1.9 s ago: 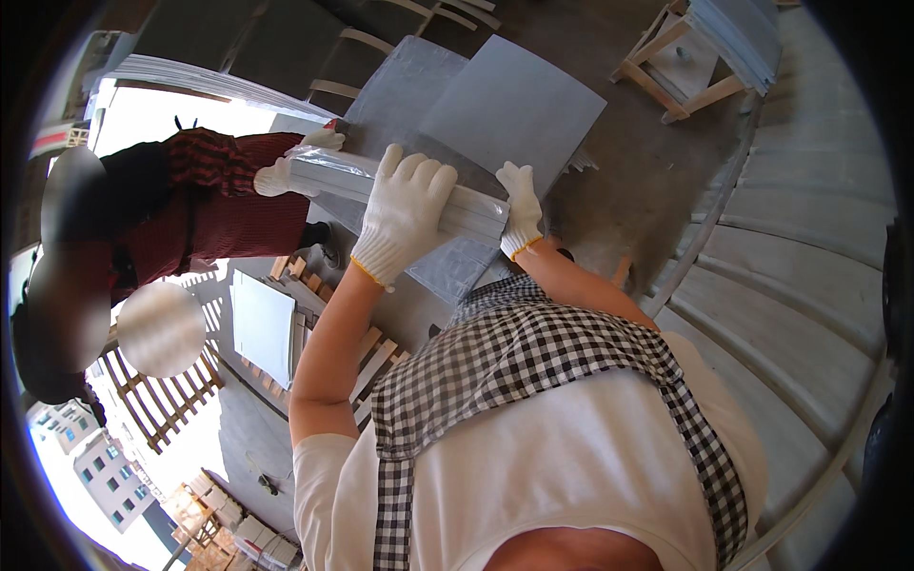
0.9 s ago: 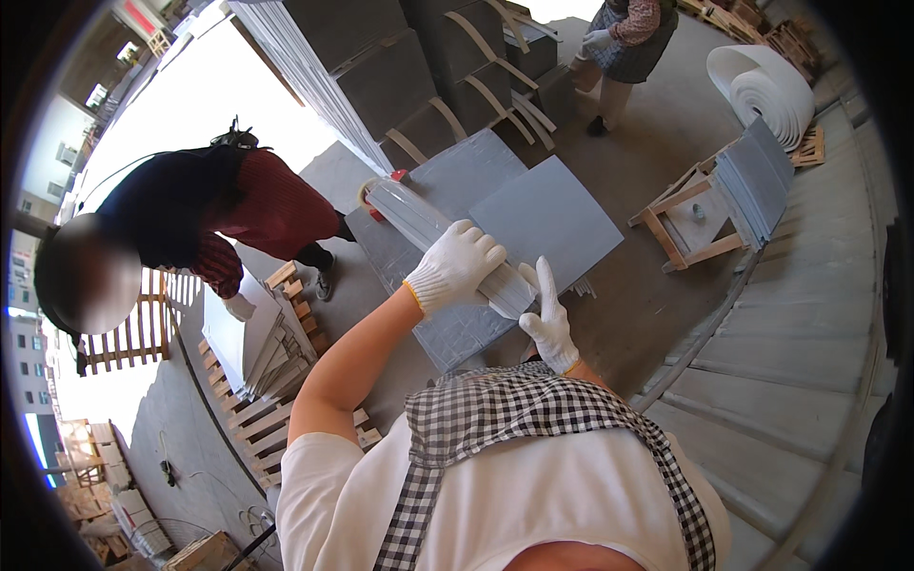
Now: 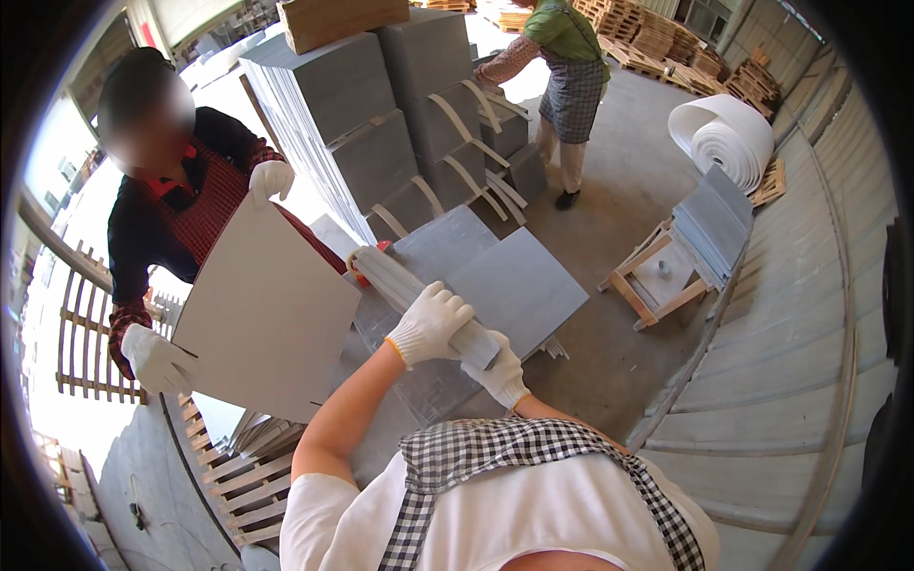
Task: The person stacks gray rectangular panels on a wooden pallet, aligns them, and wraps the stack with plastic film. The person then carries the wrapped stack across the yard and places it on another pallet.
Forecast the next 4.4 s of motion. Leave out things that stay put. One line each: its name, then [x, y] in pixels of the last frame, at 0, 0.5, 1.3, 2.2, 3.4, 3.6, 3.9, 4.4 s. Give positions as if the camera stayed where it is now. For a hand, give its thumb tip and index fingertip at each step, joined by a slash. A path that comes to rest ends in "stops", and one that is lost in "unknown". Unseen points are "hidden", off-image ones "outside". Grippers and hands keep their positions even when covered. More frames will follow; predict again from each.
right hand: [465, 367]/[490, 328] [467, 363]/[497, 325] [469, 362]/[507, 317] unknown

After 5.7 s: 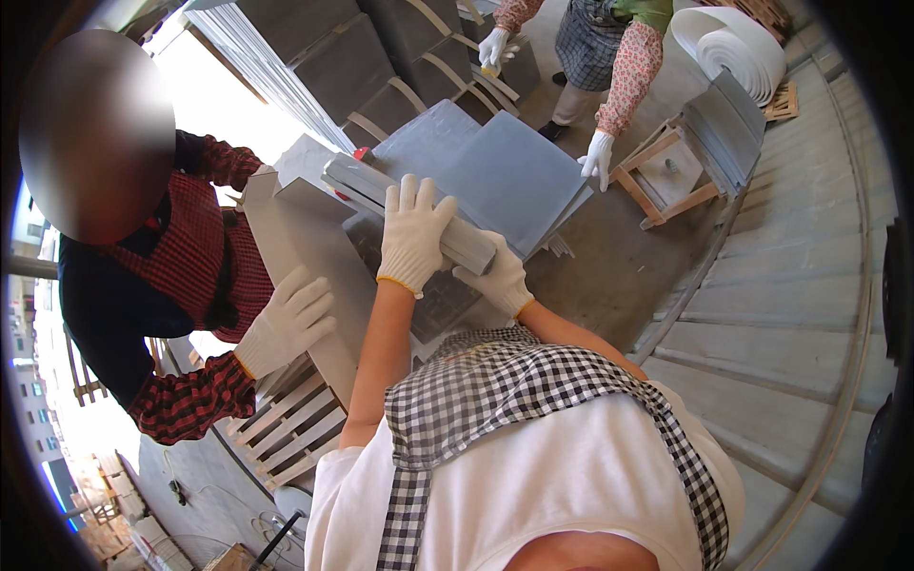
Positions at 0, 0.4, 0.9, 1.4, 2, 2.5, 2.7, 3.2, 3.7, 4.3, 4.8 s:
left hand: [442, 249]/[449, 209] [452, 257]/[448, 197] [478, 277]/[480, 226] [485, 276]/[486, 227] [482, 273]/[485, 229] [484, 275]/[484, 231] [478, 278]/[472, 235] [413, 280]/[388, 255] [403, 279]/[389, 270] [398, 257]/[381, 249] [320, 160]/[344, 156]

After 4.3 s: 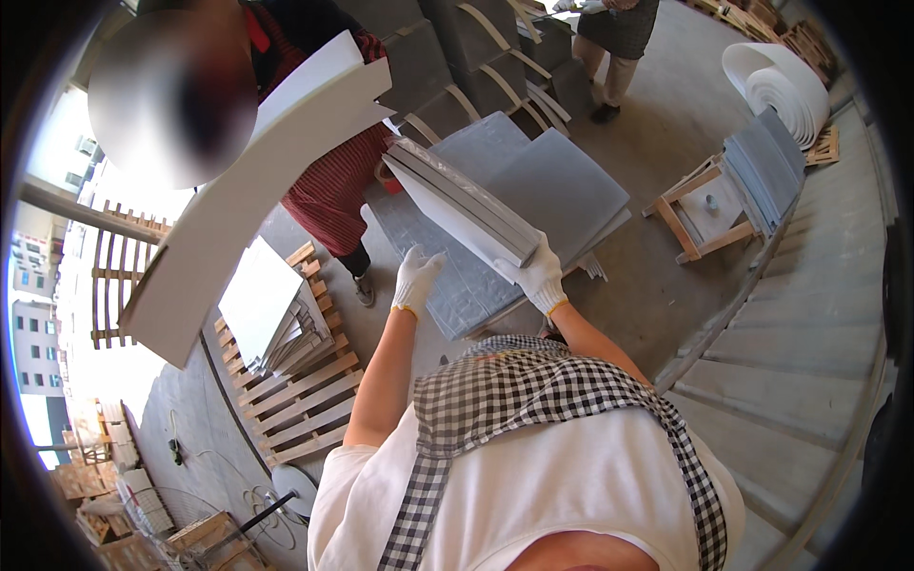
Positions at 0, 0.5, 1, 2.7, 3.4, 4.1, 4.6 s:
stack of gray panels: [461, 203] [455, 208] [463, 211] [502, 238] hidden hidden hidden
white cardboard box: [250, 193] [250, 193] [250, 193] [345, 149] [416, 130] [465, 144] [431, 185]
left hand: [438, 252]/[422, 243] [374, 151]/[397, 150] [390, 148]/[420, 159] [230, 120]/[157, 66] [326, 48]/[305, 16] [431, 122]/[415, 82] [405, 185]/[396, 156]
right hand: [498, 264]/[525, 232] [497, 270]/[520, 235] [501, 270]/[520, 240] [505, 264]/[518, 228] [503, 258]/[509, 237] [514, 252]/[521, 223] [538, 263]/[522, 227]

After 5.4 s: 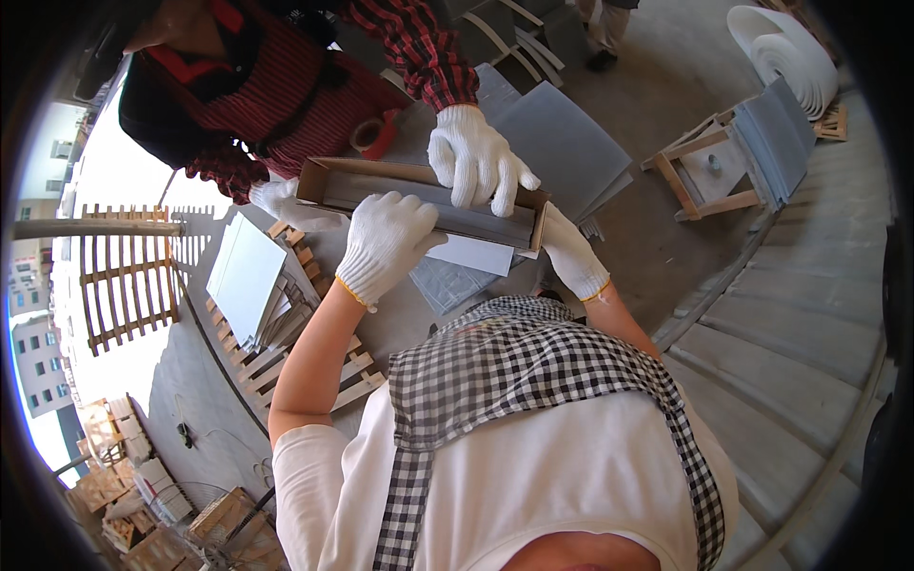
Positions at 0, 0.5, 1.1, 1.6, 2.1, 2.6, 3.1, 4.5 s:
stack of gray panels: [428, 207] [456, 203] hidden hidden hidden hidden hidden hidden
white cardboard box: [423, 211] [443, 206] [439, 208] [438, 209] [429, 210] [424, 208] [439, 202] [457, 201]
left hand: [438, 237]/[419, 226] [450, 230]/[431, 209] [462, 224]/[437, 198] [464, 190]/[453, 189] [435, 178]/[408, 159] [351, 174]/[356, 159] [353, 169]/[357, 158] [352, 165]/[360, 150]
right hand: [528, 212]/[513, 192] [523, 220]/[528, 178] [548, 215]/[520, 213] [521, 209]/[523, 183] [500, 241]/[508, 197] [501, 234]/[511, 192] [508, 242]/[556, 185] [544, 267]/[552, 251]

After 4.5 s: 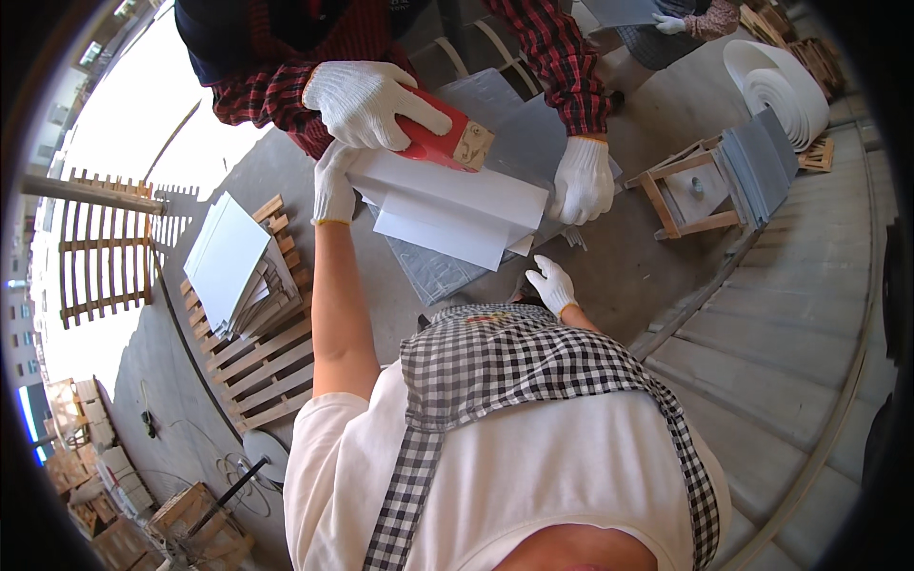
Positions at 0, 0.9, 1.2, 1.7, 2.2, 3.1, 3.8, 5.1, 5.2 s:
white cardboard box: [450, 197] [440, 189] [438, 190] [419, 190] [438, 191] [439, 189] [417, 269] [393, 170] [386, 171]
left hand: [348, 149]/[357, 136] [337, 140]/[354, 139] [319, 150]/[344, 143] [507, 192]/[488, 174] [465, 164]/[441, 165] [487, 199]/[405, 193] [434, 297]/[402, 309] [353, 219]/[382, 215] [362, 212]/[383, 208]
right hand: [528, 272]/[535, 257] [495, 226]/[542, 172] [495, 225]/[533, 181] [502, 218]/[539, 177] [501, 222]/[534, 165] [498, 242]/[515, 184] [492, 232]/[474, 249] [453, 230]/[472, 185] [458, 237]/[466, 189]

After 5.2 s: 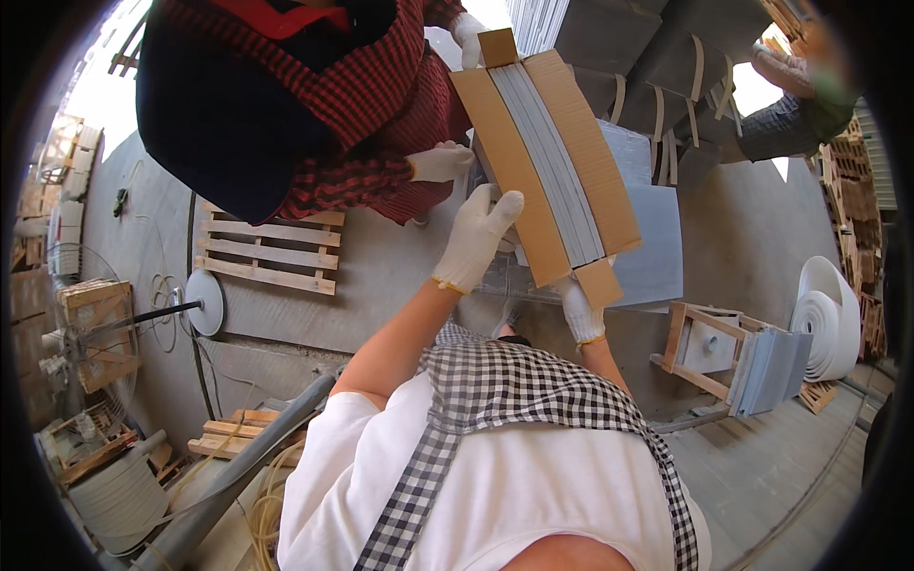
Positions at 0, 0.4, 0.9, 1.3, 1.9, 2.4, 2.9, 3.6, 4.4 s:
white cardboard box: [546, 168] [546, 169] [539, 169] [528, 175] [544, 193] [535, 190] [548, 187] [546, 168] [548, 173]
left hand: [511, 189]/[519, 196] [529, 196]/[530, 196] [536, 190]/[532, 201] [538, 188]/[523, 203] [585, 189]/[563, 181] [579, 200]/[566, 195] [605, 181]/[589, 175] [497, 100]/[479, 97] [517, 78]/[518, 78]
right hand: [552, 265]/[588, 235] [591, 255]/[590, 225] [573, 235]/[589, 205] [568, 265]/[558, 223] [591, 242]/[579, 208] [573, 240]/[584, 218] [557, 237]/[595, 205] [571, 232]/[608, 201] [563, 237]/[603, 208]

